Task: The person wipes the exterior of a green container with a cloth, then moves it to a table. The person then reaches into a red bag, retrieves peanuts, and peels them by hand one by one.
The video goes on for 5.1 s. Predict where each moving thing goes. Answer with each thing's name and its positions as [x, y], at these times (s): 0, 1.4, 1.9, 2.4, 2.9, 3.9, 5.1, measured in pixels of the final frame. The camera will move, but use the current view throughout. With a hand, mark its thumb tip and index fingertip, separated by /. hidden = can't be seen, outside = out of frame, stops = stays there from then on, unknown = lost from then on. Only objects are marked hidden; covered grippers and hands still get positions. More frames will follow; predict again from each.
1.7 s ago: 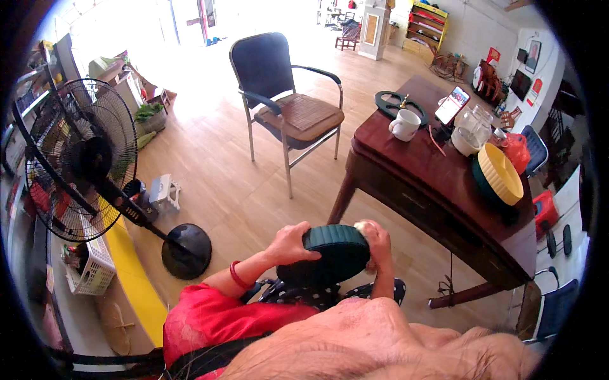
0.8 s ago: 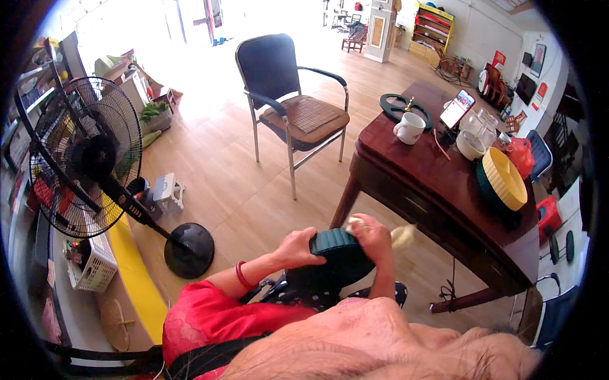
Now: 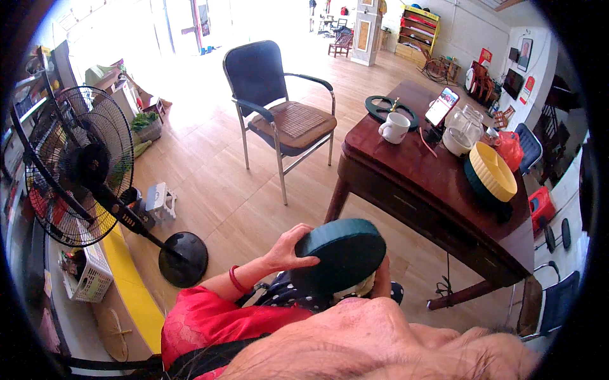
round dark green ribbed container: [341, 256] [318, 257] [315, 257] [319, 258] [314, 252] [313, 256] [322, 264]
pale yellow cloth: [358, 287] [343, 271] [353, 243] [340, 260] [299, 275] [342, 274] [310, 243]
left hand: [318, 261]/[313, 235] [310, 248]/[307, 234] [306, 245]/[305, 236] [310, 246]/[307, 237] [291, 221]/[299, 229] [292, 224]/[301, 229] [305, 224]/[313, 233]
right hand: [374, 244]/[364, 241] [347, 255]/[355, 251] [386, 235]/[370, 223] [345, 249]/[353, 249] [296, 279]/[300, 261] [342, 262]/[348, 252] [307, 249]/[308, 235]

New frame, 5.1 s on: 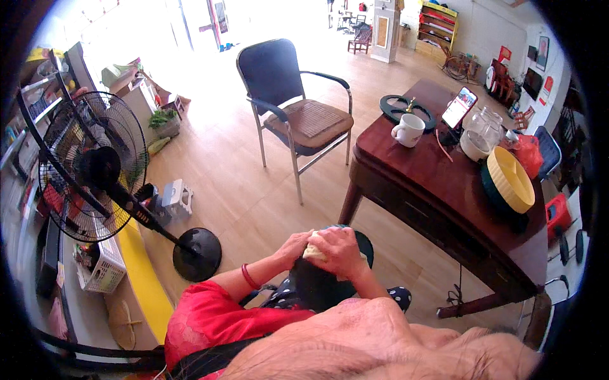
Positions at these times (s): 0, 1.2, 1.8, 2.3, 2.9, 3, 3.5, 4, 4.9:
round dark green ribbed container: [328, 270] [364, 282] [374, 331] [379, 313] [378, 289] [379, 288] [384, 277] [368, 276] [359, 281]
pale yellow cloth: [315, 249] [405, 300] [426, 339] [415, 318] [396, 317] [384, 317] [429, 289] [384, 247] [364, 256]
left hand: [313, 229]/[321, 238] [335, 256]/[347, 269] [351, 303]/[353, 321] [388, 291]/[376, 297] [369, 253]/[361, 267] [369, 253]/[363, 267] [355, 254]/[368, 266] [364, 289]/[374, 258] [357, 285]/[371, 259]
right hand: [312, 255]/[313, 241] [422, 266]/[414, 262] [437, 321]/[438, 309] [426, 286]/[430, 281] [430, 299]/[422, 292] [427, 307]/[420, 300] [433, 255]/[432, 251] [375, 250]/[386, 241] [359, 262]/[367, 246]

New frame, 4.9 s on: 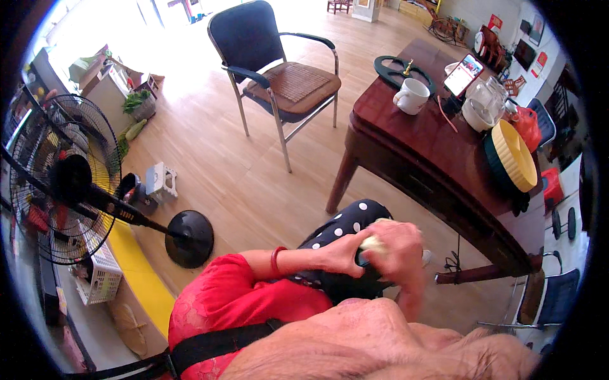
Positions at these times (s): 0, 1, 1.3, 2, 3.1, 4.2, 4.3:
round dark green ribbed container: [366, 266] [382, 265] [380, 259] [371, 274] [369, 269] [385, 261] [385, 260]
pale yellow cloth: [372, 243] [417, 244] [410, 265] [416, 249] [373, 246] [403, 281] [402, 282]
left hand: [365, 271]/[378, 241] [362, 281]/[374, 248] [360, 272]/[366, 245] [358, 276]/[369, 251] [362, 275]/[371, 244] [356, 277]/[362, 248] [356, 276]/[362, 246]
right hand: [368, 251]/[375, 231] [409, 246]/[416, 233] [418, 235]/[419, 229] [360, 252]/[370, 236] [369, 250]/[376, 234] [430, 247]/[417, 243] [428, 251]/[415, 247]

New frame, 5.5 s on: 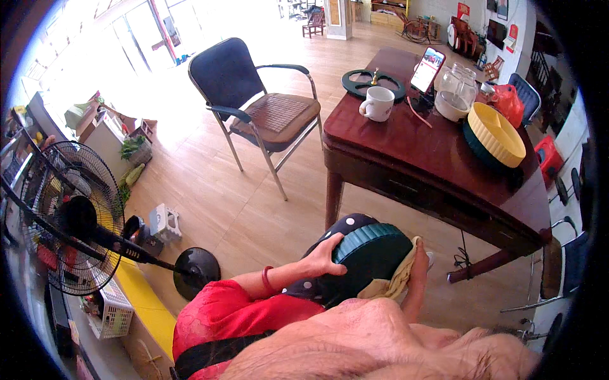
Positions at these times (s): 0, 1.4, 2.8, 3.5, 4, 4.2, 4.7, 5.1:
round dark green ribbed container: [371, 259] [372, 264] [364, 259] [386, 253] [362, 264] [368, 269] [371, 261] [368, 264]
pale yellow cloth: [397, 279] [413, 272] [391, 254] [404, 287] [395, 248] [343, 262] [398, 284] [339, 258]
left hand: [346, 270]/[345, 244] [350, 282]/[356, 246] [348, 274]/[347, 247] [349, 273]/[351, 243] [351, 279]/[358, 242] [352, 281]/[361, 248] [347, 274]/[351, 246] [353, 275]/[353, 249]
right hand: [419, 239]/[411, 241] [407, 232]/[405, 232] [391, 226]/[393, 225] [425, 271]/[427, 267] [384, 259]/[391, 232] [345, 272]/[350, 250] [421, 259]/[411, 255] [336, 265]/[349, 242]

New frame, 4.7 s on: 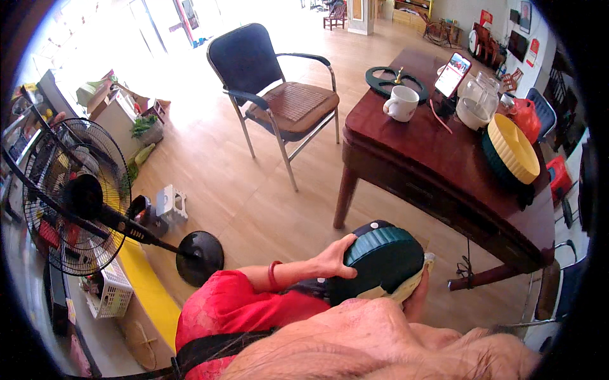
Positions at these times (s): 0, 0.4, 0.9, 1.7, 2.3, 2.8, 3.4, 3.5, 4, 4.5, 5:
round dark green ribbed container: [381, 261] [378, 265] [382, 262] [360, 267] [374, 262] [375, 269] [379, 264] [385, 261] [378, 264] [369, 264] [369, 259]
pale yellow cloth: [403, 287] [351, 257] [400, 291] [382, 247] [384, 294] [357, 250] [382, 299] [395, 298] [410, 272] [395, 263] [383, 287]
left hand: [357, 273]/[362, 244] [362, 274]/[364, 249] [356, 277]/[360, 243] [357, 276]/[361, 238] [356, 266]/[358, 236] [355, 279]/[365, 249] [355, 272]/[353, 241] [355, 273]/[354, 242] [359, 276]/[362, 240] [354, 272]/[356, 243] [345, 251]/[349, 232]
right hand: [429, 263]/[418, 258] [347, 263]/[362, 241] [428, 262]/[414, 256] [377, 256]/[384, 233] [422, 268]/[408, 261] [358, 258]/[368, 238] [422, 274]/[411, 265] [437, 268]/[425, 259] [417, 237]/[418, 231] [402, 233]/[403, 228] [413, 262]/[412, 258]

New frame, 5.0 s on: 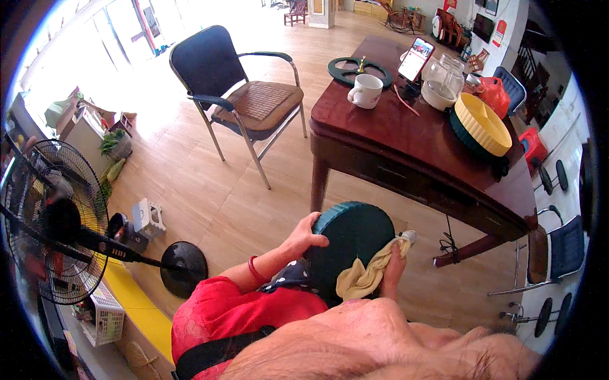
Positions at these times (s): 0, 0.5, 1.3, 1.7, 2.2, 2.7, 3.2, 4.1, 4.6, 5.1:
round dark green ribbed container: [352, 247] [354, 250] [350, 253] [352, 253] [355, 250] [342, 252] [349, 255] [343, 256] [344, 253] [337, 246]
pale yellow cloth: [369, 273] [347, 265] [351, 244] [367, 291] [337, 283] [376, 263] [333, 263] [373, 273] [369, 264] [366, 228]
left hand: [328, 241]/[329, 222] [321, 213]/[332, 222] [319, 216]/[328, 223] [318, 218]/[327, 228] [305, 219]/[316, 224] [315, 214]/[328, 219] [317, 213]/[327, 221] [317, 241]/[325, 244] [304, 273]/[318, 263] [313, 216]/[325, 218]
right hand: [396, 245]/[394, 242] [340, 226]/[349, 210] [345, 210]/[353, 198] [381, 266]/[391, 258] [313, 253]/[318, 232] [402, 222]/[409, 214] [327, 295]/[330, 273] [388, 255]/[401, 249] [363, 270]/[379, 261] [370, 224]/[380, 212]

